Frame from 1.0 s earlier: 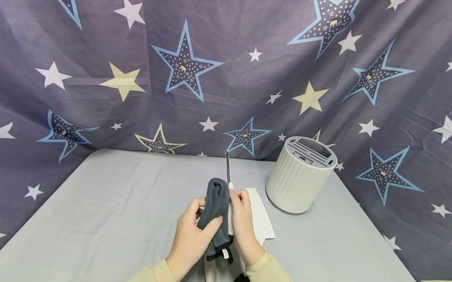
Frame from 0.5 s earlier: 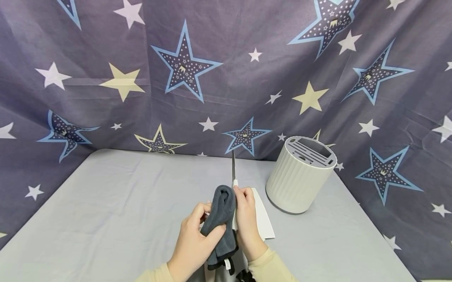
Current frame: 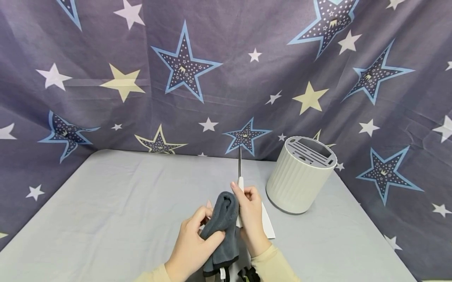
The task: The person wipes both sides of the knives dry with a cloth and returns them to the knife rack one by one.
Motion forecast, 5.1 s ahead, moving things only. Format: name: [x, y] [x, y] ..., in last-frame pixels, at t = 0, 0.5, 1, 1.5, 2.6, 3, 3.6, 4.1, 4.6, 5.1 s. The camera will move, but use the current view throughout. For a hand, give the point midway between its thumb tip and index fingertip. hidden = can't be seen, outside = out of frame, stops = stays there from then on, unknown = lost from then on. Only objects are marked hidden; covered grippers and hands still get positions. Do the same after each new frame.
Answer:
dark gray cloth: [223, 230] [219, 224] [217, 218] [217, 216] [217, 214] [220, 219] [223, 222] [218, 215] [218, 216] [221, 222]
small cream knife: [241, 186] [239, 184] [238, 187] [232, 190] [229, 194] [233, 191] [236, 189] [231, 194] [230, 194] [234, 191]
left hand: [216, 225] [210, 219] [207, 212] [209, 211] [210, 210] [214, 214] [217, 217] [210, 211] [211, 213] [215, 218]
right hand: [230, 188] [230, 184] [228, 189] [221, 188] [219, 190] [223, 189] [226, 189] [220, 191] [218, 192] [225, 191]

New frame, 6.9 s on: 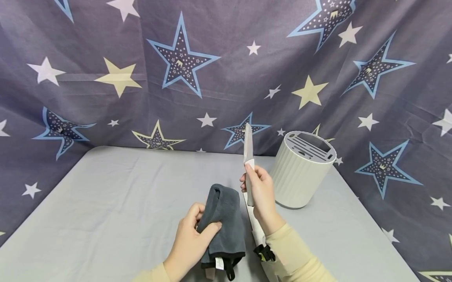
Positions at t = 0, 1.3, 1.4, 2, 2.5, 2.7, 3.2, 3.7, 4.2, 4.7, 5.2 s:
dark gray cloth: [223, 224] [202, 224] [200, 227] [200, 235] [200, 235] [199, 235] [199, 235] [199, 234] [194, 226] [189, 218] [184, 216]
small cream knife: [249, 164] [304, 140] [310, 138] [327, 140] [315, 138] [313, 135] [303, 134] [301, 135] [303, 135] [307, 132] [307, 132]
left hand: [212, 218] [189, 213] [189, 216] [190, 223] [189, 224] [189, 224] [189, 223] [187, 222] [181, 216] [176, 209] [170, 207]
right hand: [239, 167] [299, 141] [307, 138] [327, 139] [317, 132] [317, 125] [308, 121] [306, 121] [309, 112] [279, 131] [253, 155]

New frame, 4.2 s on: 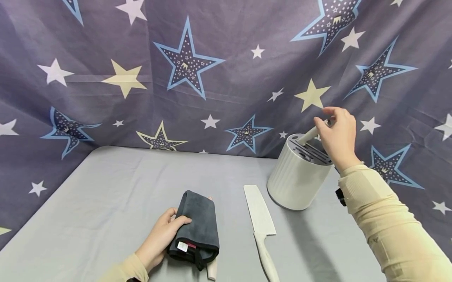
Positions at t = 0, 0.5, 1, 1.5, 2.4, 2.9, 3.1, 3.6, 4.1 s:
dark gray cloth: [196, 226] [192, 218] [187, 216] [184, 214] [181, 208] [182, 209] [183, 211] [185, 216] [183, 218]
pink knife: [213, 266] [213, 266] [213, 266] [213, 266] [213, 266] [213, 266] [213, 266] [214, 234] [213, 234]
left hand: [184, 216] [179, 209] [174, 207] [171, 204] [169, 198] [169, 199] [170, 201] [172, 206] [172, 208]
right hand: [312, 114] [282, 133] [256, 157] [241, 178] [222, 210] [211, 229] [210, 235] [209, 242] [208, 243]

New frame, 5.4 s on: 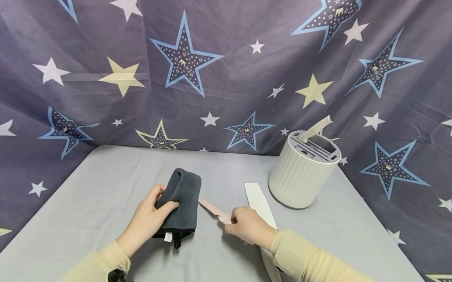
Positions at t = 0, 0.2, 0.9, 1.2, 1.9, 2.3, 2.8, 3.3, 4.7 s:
dark gray cloth: [181, 203] [181, 199] [192, 185] [195, 189] [196, 201] [196, 202] [194, 204] [195, 203] [176, 198]
left hand: [172, 196] [173, 193] [177, 189] [182, 192] [188, 206] [189, 206] [190, 207] [193, 206] [177, 201]
right hand: [224, 227] [226, 225] [219, 224] [217, 224] [215, 223] [215, 223] [216, 224] [216, 222] [225, 223]

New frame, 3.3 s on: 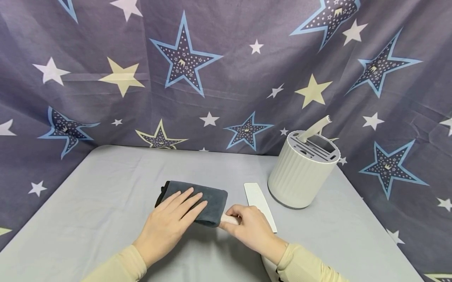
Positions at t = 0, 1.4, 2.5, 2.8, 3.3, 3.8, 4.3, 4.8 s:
dark gray cloth: [194, 202] [176, 198] [189, 203] [189, 203] [186, 202] [190, 204] [192, 204] [187, 202]
left hand: [192, 206] [177, 200] [188, 206] [188, 206] [184, 201] [189, 202] [190, 203] [184, 202]
right hand: [216, 221] [225, 223] [221, 221] [221, 221] [220, 222] [217, 223] [217, 222] [221, 222]

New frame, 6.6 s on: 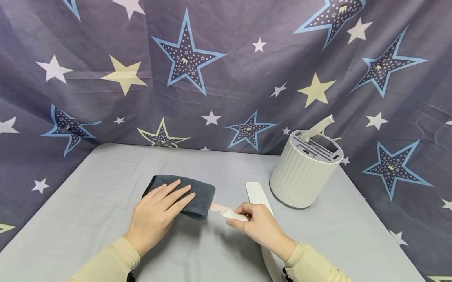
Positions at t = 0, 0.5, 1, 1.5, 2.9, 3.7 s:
pink knife: [230, 214] [227, 212] [227, 213] [230, 214] [239, 210] [241, 209]
left hand: [180, 196] [186, 197] [187, 196] [180, 195] [170, 191] [168, 189]
right hand: [226, 220] [223, 219] [223, 220] [225, 220] [234, 217] [236, 217]

